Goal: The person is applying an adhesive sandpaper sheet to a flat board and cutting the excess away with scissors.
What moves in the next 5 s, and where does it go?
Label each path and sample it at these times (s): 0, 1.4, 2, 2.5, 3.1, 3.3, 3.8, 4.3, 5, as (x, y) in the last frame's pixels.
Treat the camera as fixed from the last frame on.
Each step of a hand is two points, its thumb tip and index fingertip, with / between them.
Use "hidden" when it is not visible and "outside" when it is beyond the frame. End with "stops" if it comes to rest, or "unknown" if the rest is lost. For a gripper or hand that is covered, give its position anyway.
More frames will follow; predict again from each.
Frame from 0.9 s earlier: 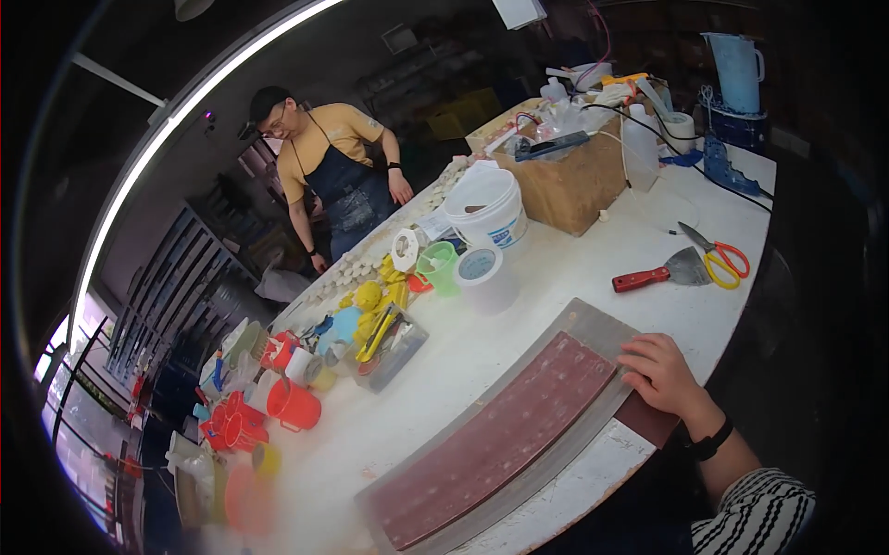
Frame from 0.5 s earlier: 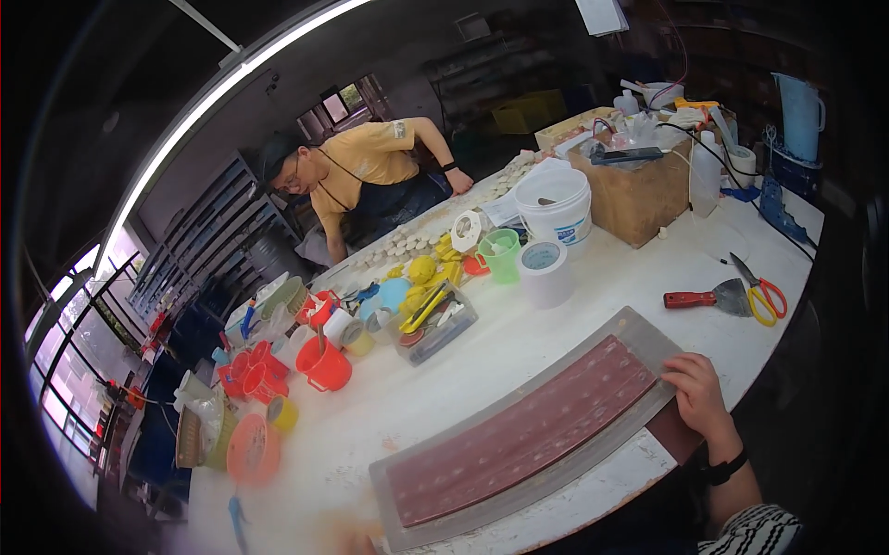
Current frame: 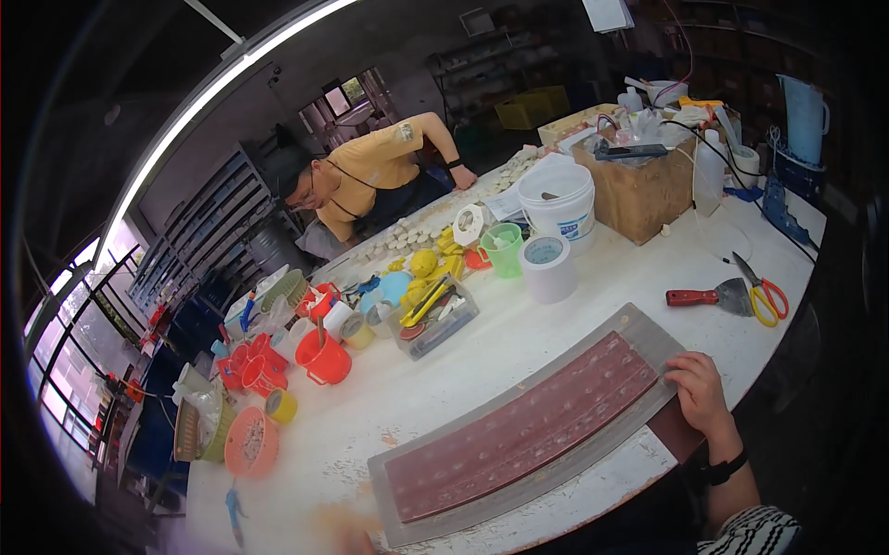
left hand: (361, 532)/(347, 529) (359, 534)/(347, 532) (367, 534)/(353, 531) (391, 520)/(372, 511) (425, 502)/(390, 489) (426, 505)/(387, 491) (425, 506)/(386, 494) (426, 506)/(387, 494) (421, 509)/(378, 499)
right hand: (682, 384)/(673, 378) (671, 384)/(671, 365) (675, 384)/(673, 368) (672, 377)/(664, 360) (650, 388)/(643, 370) (660, 372)/(654, 357) (669, 365)/(661, 355) stops

